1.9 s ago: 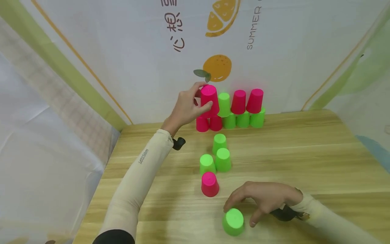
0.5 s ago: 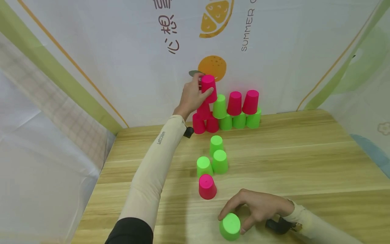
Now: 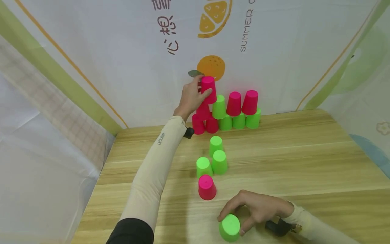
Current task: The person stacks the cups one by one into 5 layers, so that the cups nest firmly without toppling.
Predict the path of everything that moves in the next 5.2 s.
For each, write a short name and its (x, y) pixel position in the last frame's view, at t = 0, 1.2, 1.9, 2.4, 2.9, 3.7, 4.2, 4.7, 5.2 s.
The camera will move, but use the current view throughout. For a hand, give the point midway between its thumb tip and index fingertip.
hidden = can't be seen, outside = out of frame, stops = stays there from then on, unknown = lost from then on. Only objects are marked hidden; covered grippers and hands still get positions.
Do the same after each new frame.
green plastic cup: (230, 228) (231, 198) (230, 168) (233, 138) (233, 115) (223, 88) (220, 89) (219, 90) (224, 91)
pink plastic cup: (207, 187) (207, 187) (207, 187) (207, 187) (206, 187) (206, 187) (205, 189) (210, 191) (212, 154)
left hand: (206, 83) (193, 126) (196, 158) (195, 175) (201, 181) (203, 185) (202, 186) (207, 189) (210, 151)
right hand: (226, 230) (229, 198) (229, 163) (235, 132) (235, 107) (223, 80) (222, 77) (226, 77) (241, 82)

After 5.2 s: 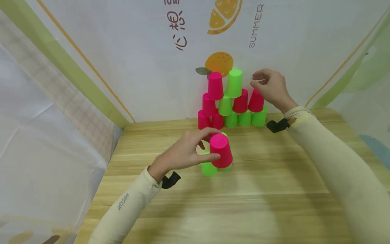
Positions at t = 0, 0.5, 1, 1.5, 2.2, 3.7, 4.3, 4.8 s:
pink plastic cup: (221, 150) (233, 117) (247, 81) (259, 78) (259, 81) (255, 83) stops
green plastic cup: (227, 168) (227, 168) (227, 168) (227, 168) (228, 161) (224, 159) (225, 158) (230, 143)
left hand: (218, 148) (231, 111) (245, 76) (256, 73) (255, 74) (222, 93) (205, 151) (205, 159)
right hand: (249, 79) (243, 102) (252, 114) (232, 147) (221, 156) (219, 156) (219, 152) (226, 137)

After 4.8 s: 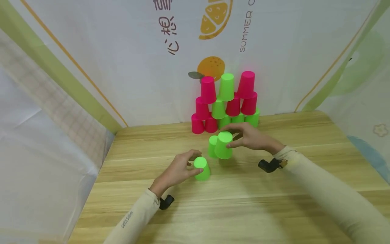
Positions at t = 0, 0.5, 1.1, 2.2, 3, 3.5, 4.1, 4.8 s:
green plastic cup: (224, 146) (230, 117) (236, 77) (239, 65) stops
green plastic cup: (202, 169) (201, 168) (201, 169) (198, 167) (197, 121) (202, 89) (210, 67) (215, 64)
left hand: (200, 162) (199, 164) (199, 166) (195, 165) (194, 117) (200, 83) (208, 60) (213, 57)
right hand: (219, 140) (226, 109) (232, 67) (236, 52) (242, 56) (242, 61) (219, 103) (209, 136)

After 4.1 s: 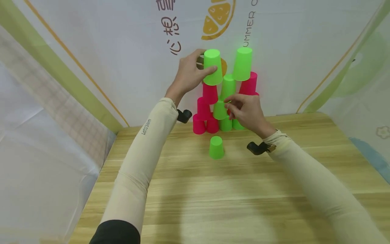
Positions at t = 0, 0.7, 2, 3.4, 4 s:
green plastic cup: (216, 148) (216, 148) (217, 145) (232, 98) (231, 52)
left hand: (211, 60) (216, 58) (203, 74) (196, 160) (196, 175)
right hand: (222, 104) (211, 137) (211, 140) (226, 91) (226, 40)

